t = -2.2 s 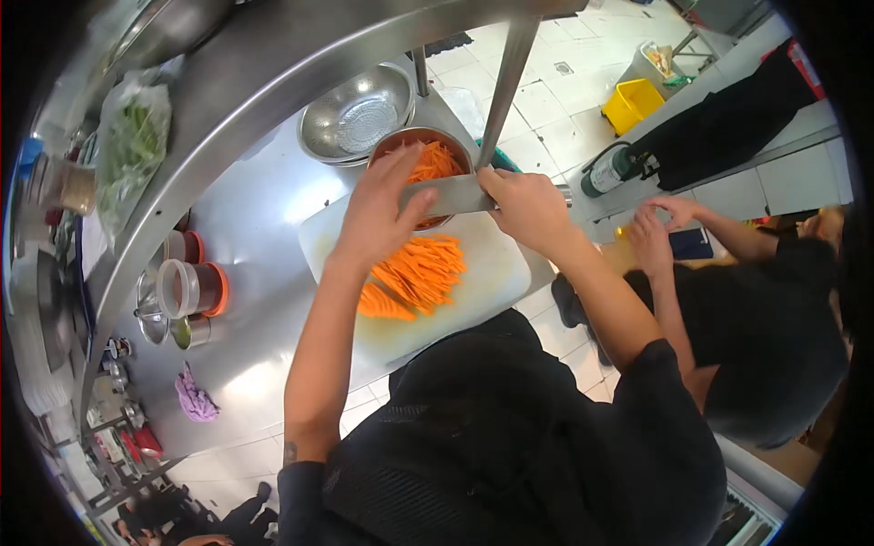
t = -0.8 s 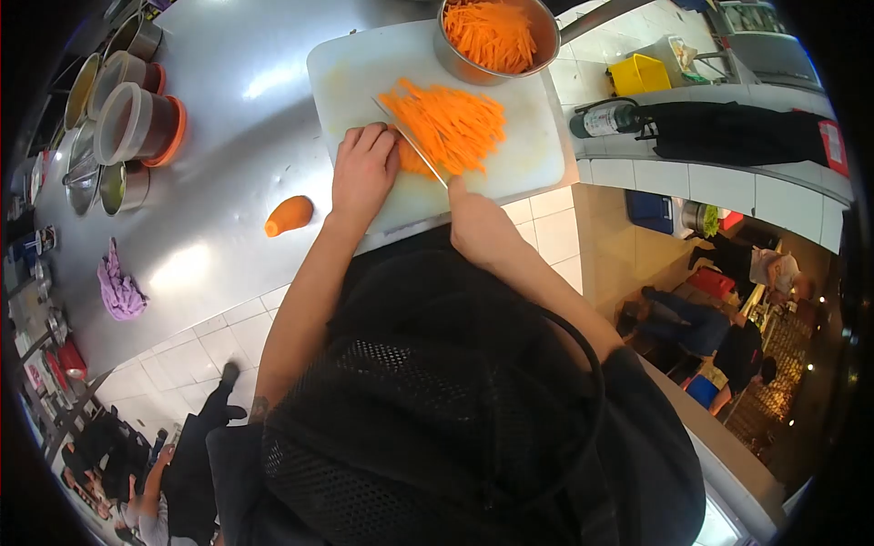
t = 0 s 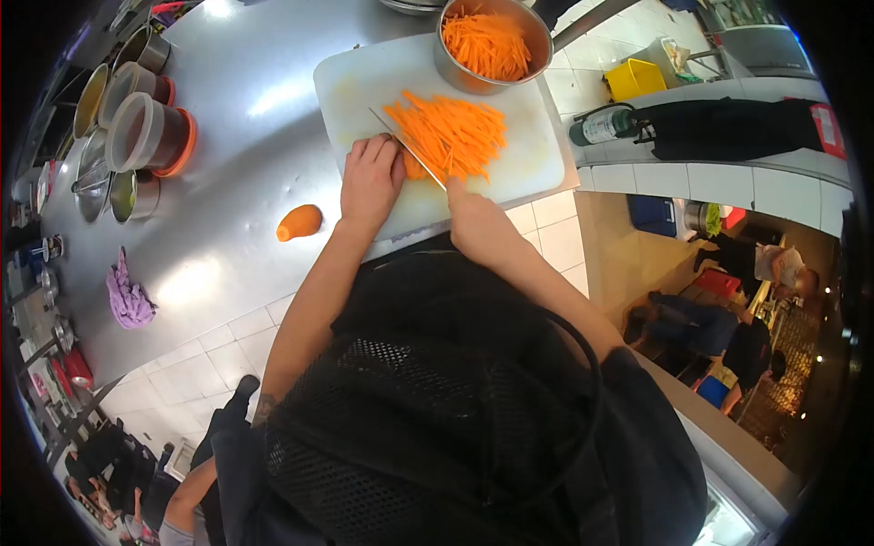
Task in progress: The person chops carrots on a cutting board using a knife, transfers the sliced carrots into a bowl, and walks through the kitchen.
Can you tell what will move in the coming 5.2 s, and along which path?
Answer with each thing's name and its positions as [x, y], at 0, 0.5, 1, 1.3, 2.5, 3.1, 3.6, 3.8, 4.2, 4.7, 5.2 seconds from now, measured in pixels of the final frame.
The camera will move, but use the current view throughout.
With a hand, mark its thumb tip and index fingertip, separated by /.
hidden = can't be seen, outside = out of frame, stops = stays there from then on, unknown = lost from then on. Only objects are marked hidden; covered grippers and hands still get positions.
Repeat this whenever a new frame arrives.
large kitchen knife: [414, 153] [402, 136] [434, 138] [415, 143] [385, 131] [393, 150] [379, 131] [391, 155] [376, 143] [374, 139] [375, 157]
stack of carrot slices: [412, 164] [412, 165] [403, 158] [404, 159] [396, 163] [397, 165] [395, 164] [394, 168] [391, 166] [389, 165] [382, 170]
left hand: [399, 155]/[399, 144] [401, 154]/[400, 142] [378, 158]/[392, 143] [380, 155]/[395, 144] [380, 155]/[390, 145] [383, 152]/[387, 144] [381, 152]/[383, 147] [381, 153]/[383, 148] [378, 155]/[380, 149] [375, 158]/[376, 153] [375, 159]/[374, 155]
right hand: [459, 208]/[454, 189] [439, 186]/[442, 173] [477, 195]/[474, 180] [464, 199]/[460, 183] [435, 176]/[434, 161] [437, 193]/[437, 178] [432, 179]/[427, 164] [435, 192]/[431, 179] [429, 192]/[422, 172] [426, 189]/[417, 169] [424, 201]/[420, 183]

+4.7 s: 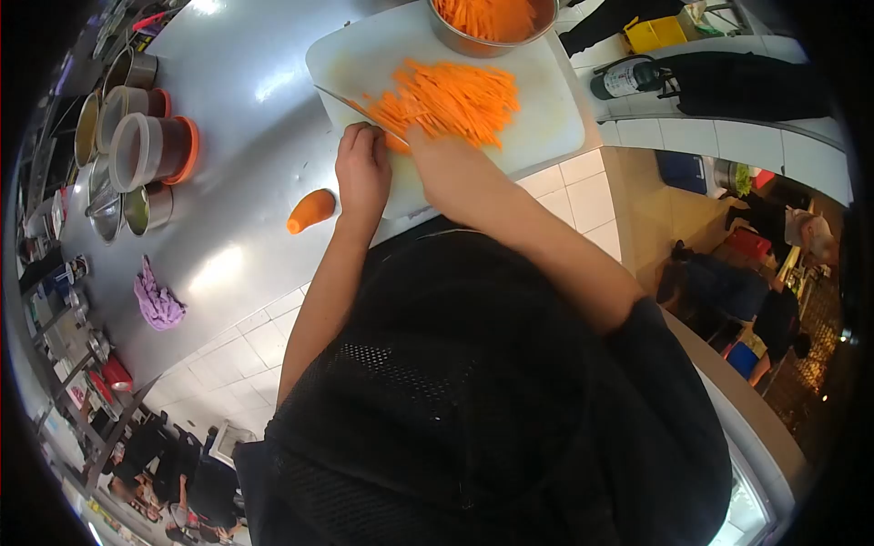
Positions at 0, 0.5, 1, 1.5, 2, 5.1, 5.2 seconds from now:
large kitchen knife: [373, 120] [379, 136] [360, 116] [372, 132] [458, 40] hidden hidden
left hand: [380, 137]/[380, 131] [380, 137]/[378, 133] [377, 138]/[378, 133] [376, 141]/[377, 136] [391, 105]/[393, 94] [230, 465]/[233, 463] [224, 474]/[226, 474]
right hand: [434, 165]/[423, 145] [435, 177]/[429, 158] [421, 158]/[415, 140] [416, 165]/[421, 154] [537, 78]/[535, 54] [177, 351]/[179, 346] [168, 357]/[170, 352]

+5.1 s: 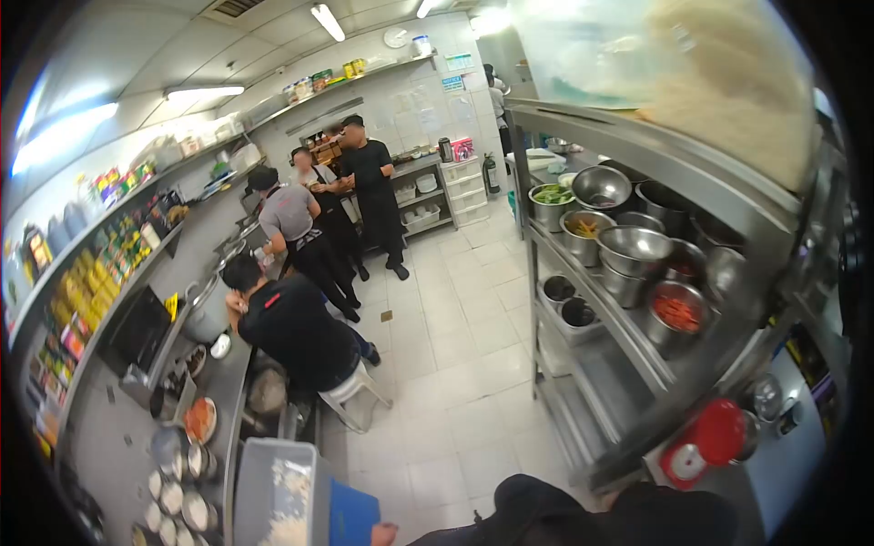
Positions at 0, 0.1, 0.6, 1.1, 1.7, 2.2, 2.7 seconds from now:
left hand: [394, 520]/[390, 516] [362, 473]/[359, 470] [412, 351]/[413, 356] [428, 199]/[429, 201] [440, 224]/[439, 234] [462, 162]/[468, 166] [462, 155]/[463, 160]
right hand: [605, 499]/[606, 499] [609, 491]/[611, 493] [477, 271]/[481, 277] [525, 333]/[524, 335] [489, 178]/[490, 181] [493, 165]/[497, 168] [517, 168]/[516, 171]

